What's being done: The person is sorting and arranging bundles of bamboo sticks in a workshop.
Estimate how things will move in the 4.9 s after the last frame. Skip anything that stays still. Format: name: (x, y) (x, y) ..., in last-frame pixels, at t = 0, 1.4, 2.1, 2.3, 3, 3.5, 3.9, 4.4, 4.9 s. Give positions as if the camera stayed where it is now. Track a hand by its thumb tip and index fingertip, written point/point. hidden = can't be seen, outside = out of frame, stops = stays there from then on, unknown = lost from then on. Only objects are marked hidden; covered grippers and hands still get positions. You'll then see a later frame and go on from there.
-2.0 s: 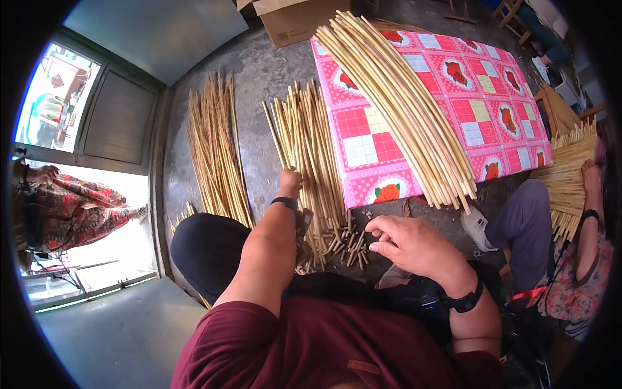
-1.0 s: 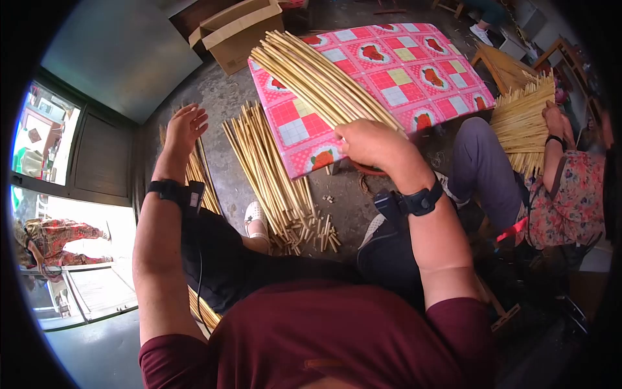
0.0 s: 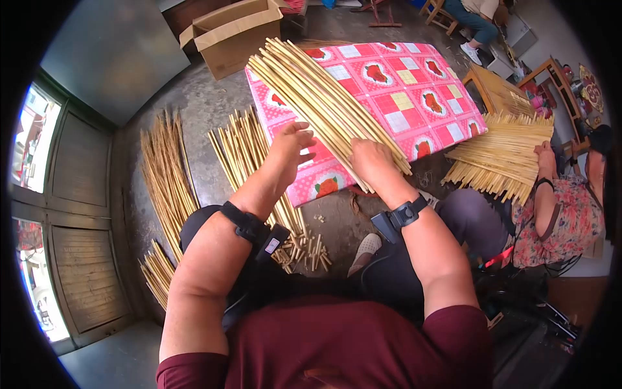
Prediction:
bunch of bamboo sticks: hidden (277, 133) (248, 122) (232, 123) (253, 128) (269, 119) (309, 78) (405, 84) (332, 86)
pale bamboo stick: hidden hidden (299, 128) (291, 126) (259, 125) hidden hidden hidden hidden
left hand: (311, 131)/(309, 126) (278, 124)/(279, 123) (254, 131)/(254, 129) (249, 129)/(250, 131) (261, 129)/(268, 126) (289, 131)/(296, 129) (331, 151)/(337, 148) (357, 179)/(351, 163) (326, 199)/(325, 183)
right hand: (359, 152)/(358, 151) (367, 153)/(366, 152) (343, 173)/(346, 171) (332, 171)/(339, 170) (310, 180)/(309, 187) (298, 207)/(298, 213) (316, 177)/(313, 181) (369, 145)/(364, 148) (360, 169)/(359, 174)

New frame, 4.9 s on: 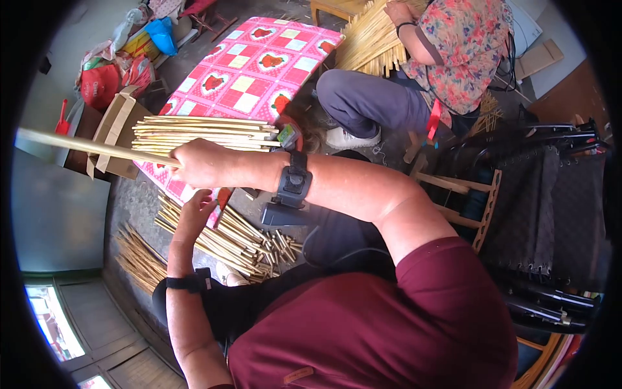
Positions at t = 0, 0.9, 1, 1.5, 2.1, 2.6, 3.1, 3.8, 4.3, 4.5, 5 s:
bunch of bamboo sticks: (117, 152) (145, 220) (144, 226) (140, 284) (184, 115) (198, 83) (194, 80) (195, 92) (195, 90) (179, 98) (114, 171)
left hand: (214, 203)/(209, 193) (276, 235)/(282, 223) (264, 241)/(267, 233) (297, 194)/(309, 179) (273, 199)/(275, 188) (258, 232)/(262, 227) (283, 214)/(283, 186) (265, 207)/(274, 191) (279, 216)/(286, 206) (285, 223)/(290, 220) (279, 216)/(288, 206)
right hand: (175, 172)/(182, 174) (199, 191)/(199, 188) (194, 196)/(194, 191) (199, 259)/(193, 254) (167, 135)/(164, 145) (178, 91)/(176, 96) (186, 91)/(181, 100) (181, 105)/(178, 111) (178, 119)/(177, 123) (167, 132)/(167, 133) (175, 161)/(173, 160)

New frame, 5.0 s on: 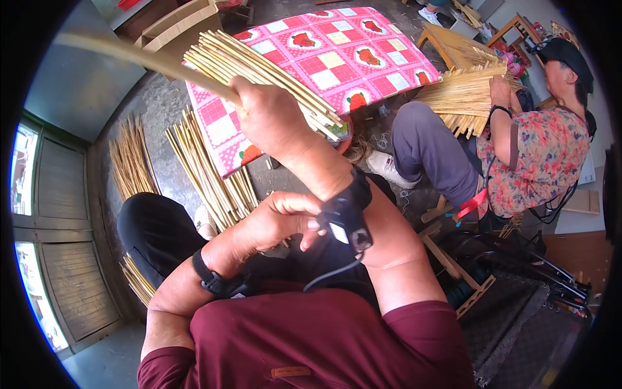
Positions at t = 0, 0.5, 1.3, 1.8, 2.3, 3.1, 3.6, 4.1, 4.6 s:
bunch of bamboo sticks: (165, 66) (298, 47) (226, 56) (169, 97) (166, 126) (164, 143) (153, 127) (229, 49) (208, 67)
left hand: (319, 225)/(332, 220) (309, 216)/(311, 205) (298, 203)/(309, 193) (228, 169)/(234, 163) (293, 211)/(302, 183) (307, 193)/(316, 199) (298, 189)/(309, 194) (193, 107)/(201, 101) (219, 76)/(241, 79)
right hand: (239, 98)/(237, 96) (263, 66)/(258, 69) (213, 111)/(213, 113) (252, 115)/(249, 109) (242, 129)/(242, 128) (234, 139)/(232, 136) (231, 135)/(227, 133) (228, 89)/(218, 104) (216, 104)/(206, 120)

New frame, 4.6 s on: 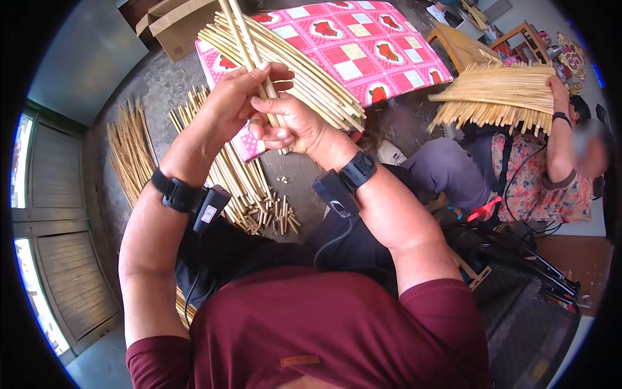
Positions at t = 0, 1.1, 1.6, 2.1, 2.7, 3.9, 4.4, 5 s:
bunch of bamboo sticks: (249, 53) (189, 107) (168, 103) (196, 71) (202, 57) (237, 111) (179, 98) (171, 94)
thin bamboo stick: hidden (244, 78) (236, 77) (222, 55) (233, 58) hidden hidden hidden
left hand: (262, 65)/(283, 70) (204, 127)/(209, 123) (187, 111)/(190, 107) (212, 114)/(221, 109) (219, 116)/(223, 109) (241, 126)/(256, 116) (200, 114)/(201, 104) (198, 115)/(199, 106)
right hand: (258, 97)/(245, 115) (294, 111)/(296, 110) (270, 117)/(277, 119) (237, 121)/(238, 125) (256, 97)/(258, 97) (232, 112)/(230, 113) (302, 82)/(302, 80) (288, 116)/(290, 110)

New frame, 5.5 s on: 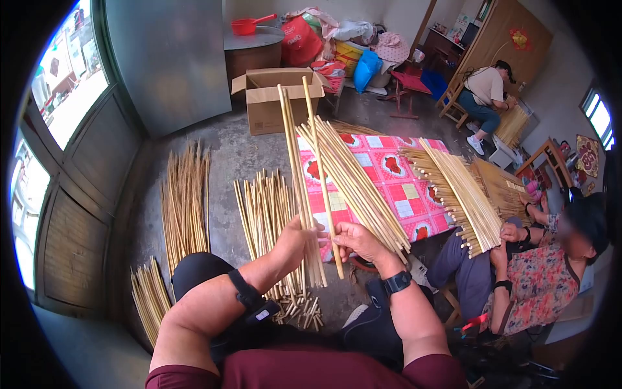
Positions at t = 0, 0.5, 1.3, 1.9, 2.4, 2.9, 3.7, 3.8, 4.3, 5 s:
bunch of bamboo sticks: (299, 190) (308, 175) (284, 187) (292, 192) (301, 199) (289, 205) (317, 200) (318, 202) (314, 194) (331, 174)
pale bamboo stick: (322, 180) (322, 166) hidden hidden hidden hidden hidden hidden hidden hidden
brownish bamboo stick: hidden hidden hidden hidden (358, 176) (341, 202) (351, 199) (347, 202) (318, 190) (355, 168)
left hand: (314, 231)/(318, 221) (323, 232)/(328, 221) (297, 204)/(294, 195) (305, 210)/(303, 200) (310, 217)/(310, 208) (298, 218)/(297, 209) (325, 222)/(327, 220) (326, 221)/(328, 221) (321, 207)/(327, 201) (338, 219)/(336, 208)
right hand: (335, 237)/(332, 239) (330, 244)/(327, 245) (386, 218)/(386, 215) (381, 223)/(379, 221) (366, 217)/(365, 217) (326, 241)/(319, 241) (348, 226)/(336, 225) (346, 226)/(334, 225) (330, 251)/(322, 251) (326, 255)/(322, 250)

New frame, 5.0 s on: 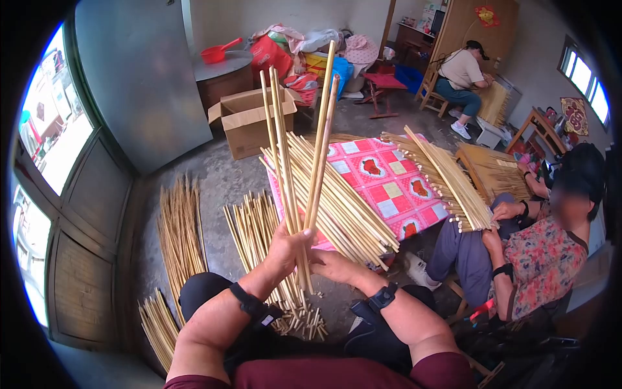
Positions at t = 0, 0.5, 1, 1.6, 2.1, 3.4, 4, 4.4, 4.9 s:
bunch of bamboo sticks: (296, 190) (292, 186) (287, 197) (272, 210) (274, 212) (257, 211) (281, 204) (262, 211) (276, 221)
brownish bamboo stick: (319, 180) (301, 178) hidden hidden hidden hidden hidden hidden hidden
pale bamboo stick: hidden hidden hidden hidden (323, 217) (301, 216) (294, 207) hidden hidden
left hand: (310, 231)/(306, 220) (309, 229)/(306, 221) (308, 225)/(306, 214) (284, 207)/(286, 212) (285, 211)/(286, 213) (278, 219)/(282, 223) (303, 229)/(305, 222) (281, 224)/(280, 220) (292, 238)/(294, 232)
right hand: (307, 267)/(303, 262) (307, 266)/(301, 259) (309, 266)/(304, 267) (368, 220)/(366, 220) (376, 273)/(375, 277) (335, 257)/(338, 260) (326, 273)/(325, 276) (363, 232)/(363, 234) (348, 254)/(351, 253)

